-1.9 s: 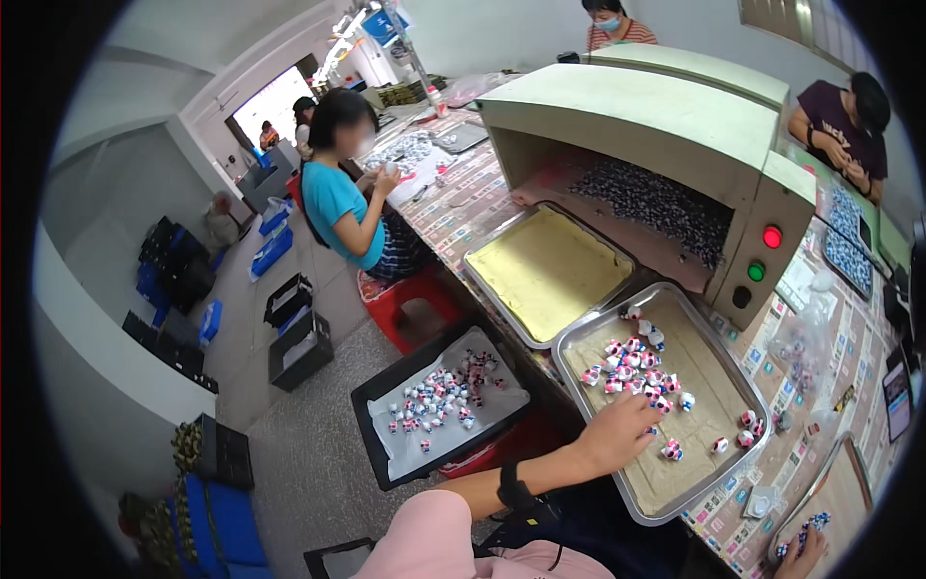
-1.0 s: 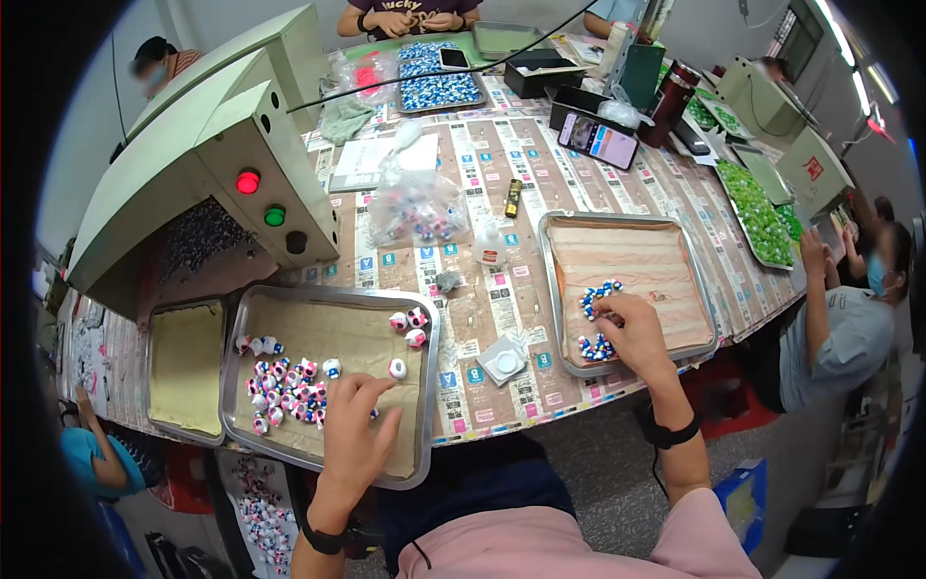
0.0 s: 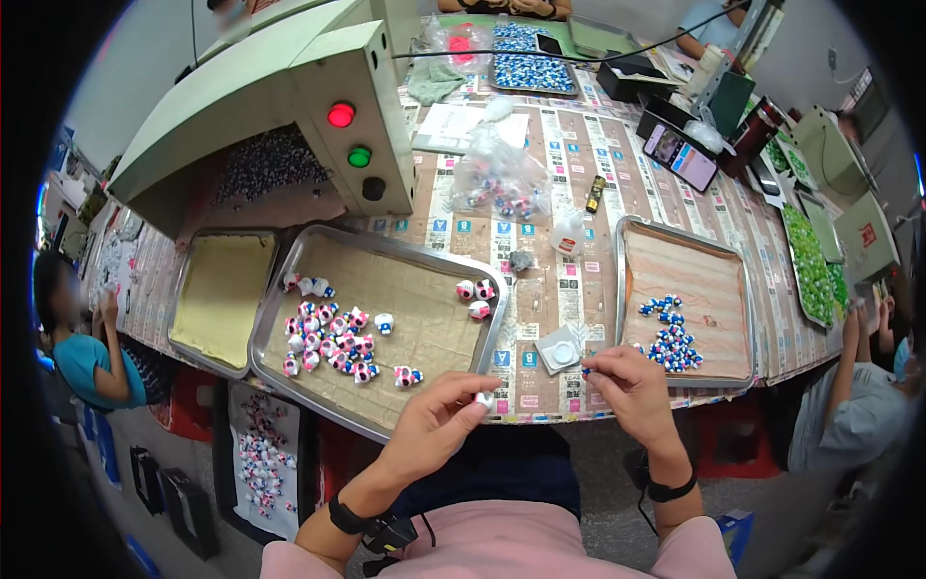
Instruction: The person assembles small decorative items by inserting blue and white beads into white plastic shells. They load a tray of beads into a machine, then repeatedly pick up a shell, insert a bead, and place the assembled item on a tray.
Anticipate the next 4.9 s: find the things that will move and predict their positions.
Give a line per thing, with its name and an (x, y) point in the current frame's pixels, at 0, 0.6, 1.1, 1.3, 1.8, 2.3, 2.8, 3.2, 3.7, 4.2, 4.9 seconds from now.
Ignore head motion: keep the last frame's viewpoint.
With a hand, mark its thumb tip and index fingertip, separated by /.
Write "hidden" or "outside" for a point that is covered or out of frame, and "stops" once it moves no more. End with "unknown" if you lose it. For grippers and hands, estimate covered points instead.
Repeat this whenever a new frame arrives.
white and pink plastic shell: (485, 400) (503, 415) (522, 416) (524, 422) (513, 433) (405, 377) (405, 331) stops
blue and white bead: (586, 371) (572, 353) (544, 415) (538, 419) (526, 430) (415, 374) (419, 332) stops
white and pink plastic shell: (464, 289) (464, 289) (464, 289) (464, 289) (464, 289) (464, 289) (464, 289) (464, 289) hidden hidden (435, 426)
blue and white bead: hidden hidden hidden hidden hidden hidden hidden (639, 345) hidden hidden (562, 401)
white and pink plastic shell: (486, 289) (486, 289) (486, 289) (486, 289) (486, 289) (486, 289) (486, 289) (486, 289) hidden hidden (415, 460)
left hand: (486, 411)/(495, 384) (501, 420)/(510, 396) (519, 424)/(525, 399) (521, 430)/(528, 404) (508, 436)/(517, 412) (404, 386)/(406, 366) (400, 357)/(407, 339) (454, 307)/(460, 269) (494, 304)/(496, 290) (494, 309)/(494, 301) (417, 420)/(440, 406)
right hand: (593, 375)/(589, 362) (576, 358)/(575, 349) (550, 423)/(548, 406) (542, 427)/(541, 411) (527, 438)/(526, 421) (592, 410)/(589, 394) (663, 363)/(664, 350) (631, 346)/(635, 336) (606, 377)/(612, 367) (590, 397)/(592, 382) (573, 402)/(578, 389)

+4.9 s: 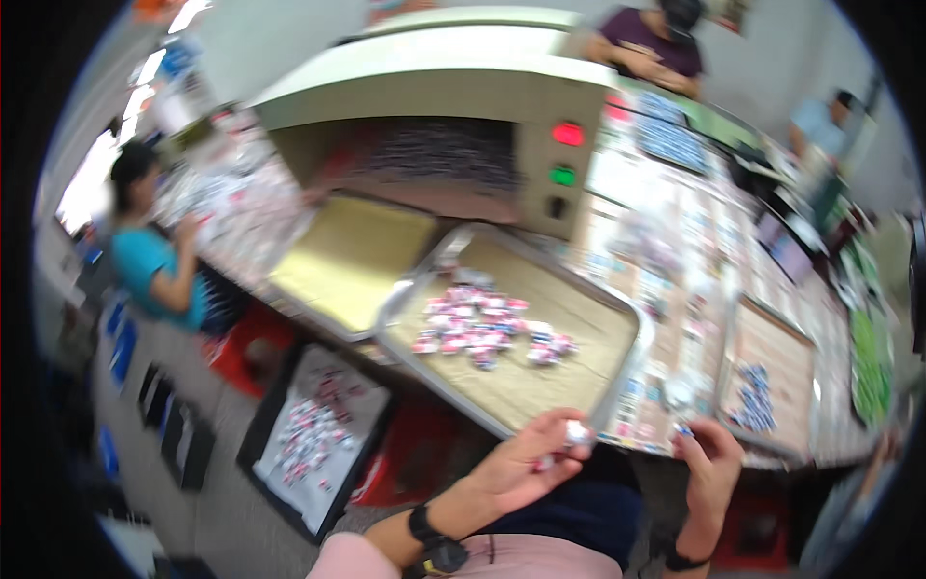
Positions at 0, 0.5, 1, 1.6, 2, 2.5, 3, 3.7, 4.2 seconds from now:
white and pink plastic shell: (576, 433) (577, 448) (598, 458) (622, 465) (628, 475) (602, 472) (519, 371) stops
blue and white bead: (683, 431) (692, 396) (686, 397) (646, 469) (636, 480) (610, 480) (526, 380) stops
white and pink plastic shell: (544, 462) (542, 472) (558, 480) (596, 470) (597, 474) (573, 467) (595, 463) (625, 456) (620, 468)
blue and white bead: hidden hidden hidden hidden hidden hidden hidden (697, 418) (685, 394)
white and pink plastic shell: hidden hidden hidden hidden (583, 482) (560, 469) hidden hidden hidden
left hand: (557, 424)/(577, 417) (558, 437)/(578, 435) (588, 458)/(601, 443) (609, 472)/(626, 453) (620, 482)/(630, 461) (596, 475)/(605, 457) (499, 370)/(504, 350) (614, 457)/(634, 439) (604, 463)/(625, 450)
right hand: (680, 440)/(686, 429) (695, 403)/(697, 393) (690, 400)/(691, 390) (648, 480)/(655, 462) (639, 487)/(646, 472) (632, 491)/(640, 469) (742, 400)/(740, 387) (701, 422)/(701, 408) (688, 397)/(691, 390)

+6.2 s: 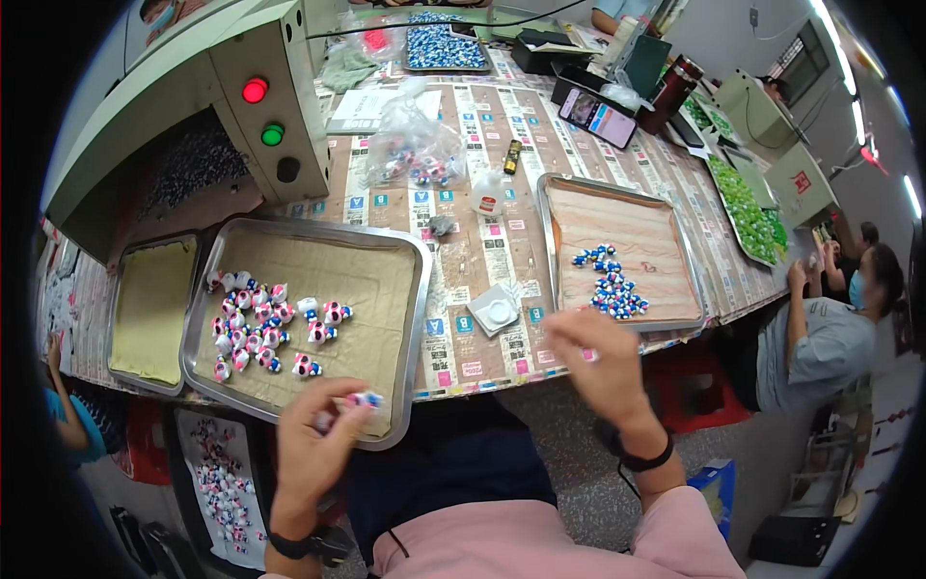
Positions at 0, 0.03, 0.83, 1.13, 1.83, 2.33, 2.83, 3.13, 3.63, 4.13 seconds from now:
white and pink plastic shell: (357, 401) (338, 396) (301, 381) stops
blue and white bead: (372, 400) (354, 393) (314, 379) stops
white and pink plastic shell: (323, 421) (309, 416) (414, 406) (460, 408) (468, 424) (467, 414) (466, 401) (471, 411) (463, 424) (303, 400)
blue and white bead: hidden hidden (570, 306) (533, 360) (516, 310) (507, 312) (485, 393) (488, 407) (478, 426) (317, 399)
left hand: (365, 412)/(359, 389) (351, 408)/(344, 387) (414, 419)/(420, 386) (448, 415)/(469, 380) (449, 421)/(475, 403) (454, 418)/(475, 393) (457, 409)/(468, 381) (464, 417)/(474, 389) (465, 433)/(471, 404) (322, 415)/(309, 394)
right hand: (537, 362)/(536, 337) (559, 338)/(557, 316) (576, 309)/(564, 295) (537, 365)/(519, 342) (522, 316)/(516, 300) (513, 311)/(507, 302) (499, 398)/(490, 379) (497, 414)/(486, 394) (485, 434)/(480, 419) (462, 438)/(447, 421)

